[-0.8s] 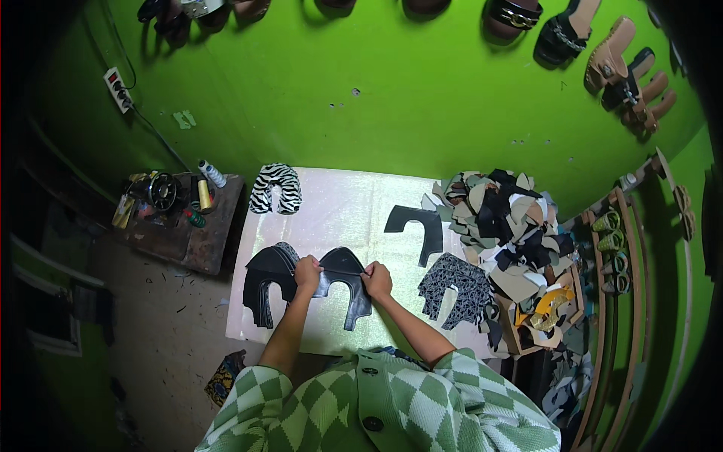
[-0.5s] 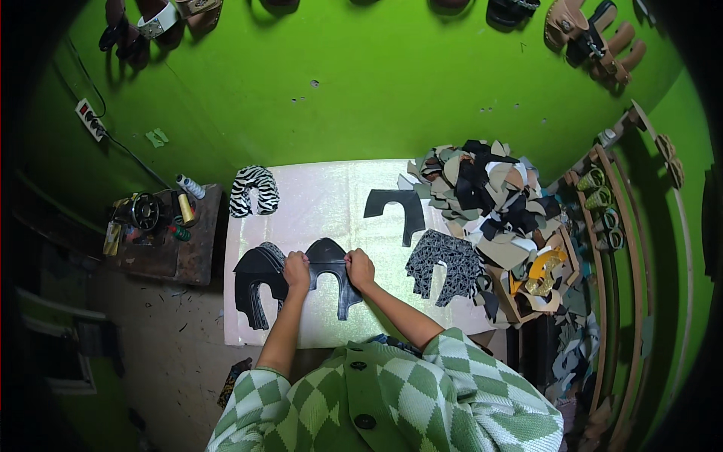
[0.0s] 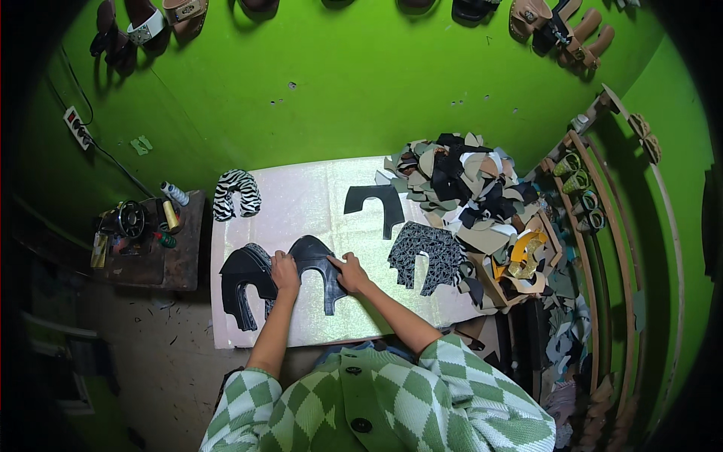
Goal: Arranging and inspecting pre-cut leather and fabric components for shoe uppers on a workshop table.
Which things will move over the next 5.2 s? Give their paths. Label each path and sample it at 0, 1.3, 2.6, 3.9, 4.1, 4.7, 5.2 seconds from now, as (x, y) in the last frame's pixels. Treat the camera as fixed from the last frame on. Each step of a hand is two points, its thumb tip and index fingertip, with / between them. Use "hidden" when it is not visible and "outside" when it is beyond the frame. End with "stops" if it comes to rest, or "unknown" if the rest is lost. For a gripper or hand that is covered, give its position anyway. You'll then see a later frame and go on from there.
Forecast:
stack of black leather shoe uppers: (246, 273) (246, 273) (260, 271) (251, 261) (254, 237) (294, 185) (287, 185)
left hand: (293, 261)/(291, 257) (242, 312)/(219, 304) (256, 286)/(240, 276) (240, 258)/(240, 260) (242, 232)/(242, 235) (286, 179)/(278, 189) (281, 179)/(262, 172)
right hand: (340, 274)/(329, 255) (304, 272)/(310, 252) (276, 281)/(287, 260) (270, 270)/(277, 259) (273, 247)/(281, 237) (308, 194)/(318, 187) (302, 186)/(316, 173)

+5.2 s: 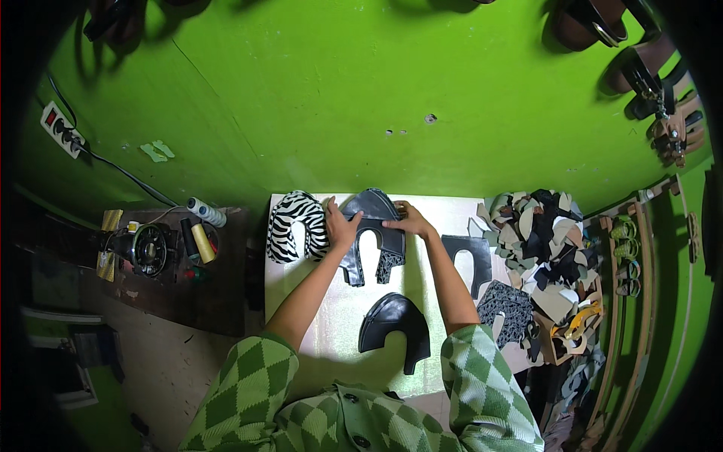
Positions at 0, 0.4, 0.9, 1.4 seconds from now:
left hand: (363, 212)/(337, 198) (356, 241)/(346, 226) (376, 310)/(363, 308) (379, 315)/(366, 305)
right hand: (388, 223)/(399, 203) (416, 248)/(426, 234) (412, 312)/(427, 312) (420, 304)/(426, 303)

